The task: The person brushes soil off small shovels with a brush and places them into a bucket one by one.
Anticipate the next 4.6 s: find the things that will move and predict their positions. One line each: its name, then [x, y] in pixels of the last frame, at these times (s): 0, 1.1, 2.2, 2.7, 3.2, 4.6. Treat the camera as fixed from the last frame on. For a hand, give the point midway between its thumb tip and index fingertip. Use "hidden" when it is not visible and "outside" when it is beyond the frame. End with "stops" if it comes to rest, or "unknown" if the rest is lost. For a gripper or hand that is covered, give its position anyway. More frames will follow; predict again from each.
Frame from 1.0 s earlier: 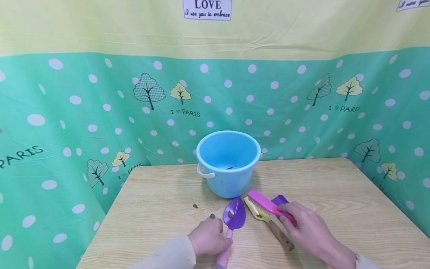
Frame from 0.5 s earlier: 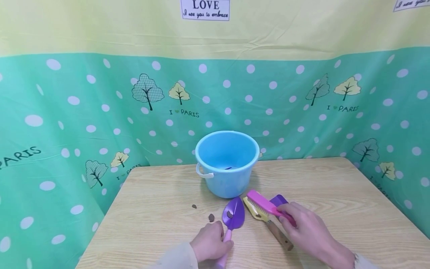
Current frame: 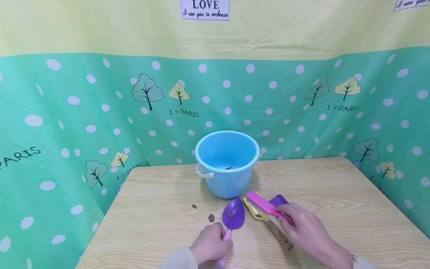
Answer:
pointed purple trowel with pink handle: [231, 224] [228, 225] [223, 226] [221, 229] [221, 231] [218, 234]
pink brush: [268, 207] [254, 213] [232, 229] [234, 224] [240, 217] [237, 224]
left hand: [225, 244] [223, 239] [215, 245] [213, 248] stops
right hand: [276, 217] [263, 223] [240, 236] [241, 234] [246, 226] [244, 235]

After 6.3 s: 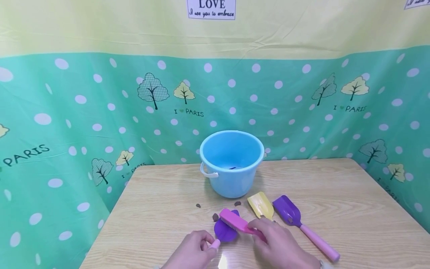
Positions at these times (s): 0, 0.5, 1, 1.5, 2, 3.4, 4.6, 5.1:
pink brush: [241, 224] [250, 216] [255, 210] [258, 207] [257, 208] [236, 228] [249, 217] [255, 214]
right hand: [248, 235] [256, 226] [263, 220] [265, 218] [265, 219] [246, 241] [255, 229] [259, 226]

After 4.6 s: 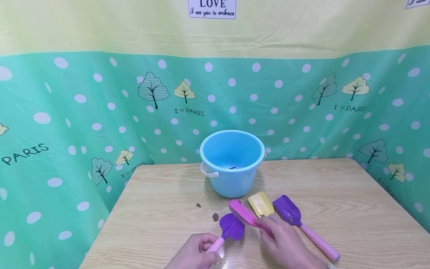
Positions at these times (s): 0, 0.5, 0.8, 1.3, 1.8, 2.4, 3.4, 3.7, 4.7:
pointed purple trowel with pink handle: [227, 232] [228, 232] [227, 230] [226, 231] [227, 232] [227, 232] [224, 229] [222, 227] [221, 217]
pink brush: [250, 217] [255, 214] [254, 210] [242, 224] [246, 219] [253, 217] [257, 213] [262, 210] [280, 203]
left hand: [218, 256] [218, 256] [218, 255] [219, 256] [218, 256] [218, 257] [215, 250] [212, 244] [210, 232]
right hand: [255, 229] [260, 226] [259, 223] [250, 236] [253, 230] [257, 228] [264, 223] [269, 220] [287, 214]

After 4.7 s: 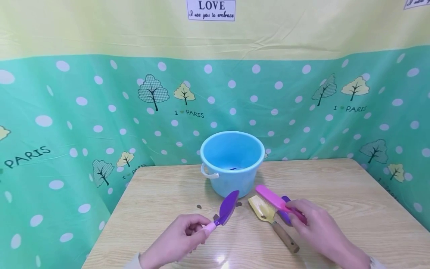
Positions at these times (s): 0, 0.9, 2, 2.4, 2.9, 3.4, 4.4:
pointed purple trowel with pink handle: [221, 218] [222, 188] [230, 155] [234, 157] [236, 166] [235, 168] [233, 168]
pink brush: [280, 203] [286, 201] [286, 201] [286, 203] [286, 204] [286, 204] [297, 198]
left hand: [211, 233] [212, 199] [224, 159] [226, 161] [227, 166] [226, 166] [226, 157]
right hand: [287, 214] [293, 210] [293, 211] [292, 213] [292, 213] [292, 213] [306, 207]

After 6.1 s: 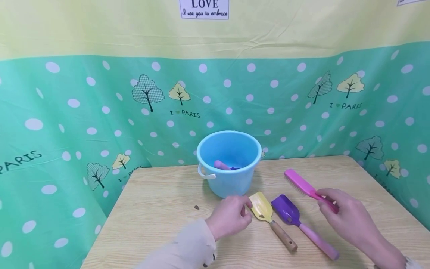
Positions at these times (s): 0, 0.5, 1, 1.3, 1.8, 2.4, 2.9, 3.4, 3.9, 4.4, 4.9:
pink brush: [310, 190] [312, 190] [313, 190] [313, 191] [314, 192] [312, 192] [311, 193] [310, 193] [309, 194] [308, 195] [301, 197]
yellow shovel with wooden handle: [270, 220] [270, 220] [268, 216] [268, 216] [268, 216] [264, 217] [259, 221] [257, 224] [258, 225] [258, 226] [259, 230]
left hand: [249, 214] [264, 229] [280, 235] [289, 240] [287, 239] [282, 242] [274, 248] [265, 251] [250, 255] [248, 246] [245, 243]
right hand: [318, 199] [321, 200] [322, 200] [321, 200] [321, 201] [320, 202] [318, 203] [318, 203] [318, 203] [316, 204] [309, 206]

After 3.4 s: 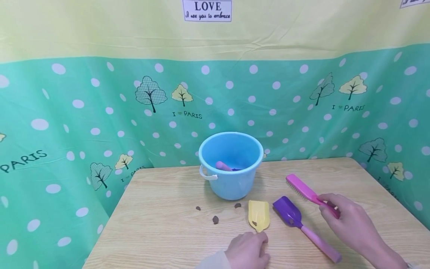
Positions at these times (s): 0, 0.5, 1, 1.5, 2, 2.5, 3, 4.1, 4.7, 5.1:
pink brush: [312, 195] [311, 195] [310, 197] [303, 198] [292, 203] [275, 213] [260, 220] [256, 224] [261, 219] [264, 217]
yellow shovel with wooden handle: [259, 225] [260, 226] [260, 227] [260, 231] [259, 230] [253, 228] [245, 227] [236, 223] stops
left hand: [266, 252] [252, 256] [250, 247] [247, 244] [245, 243] [240, 240] [232, 237] [225, 234] stops
right hand: [320, 205] [320, 205] [318, 205] [311, 208] [301, 213] [283, 223] [267, 232] [262, 235] [268, 230] [271, 227]

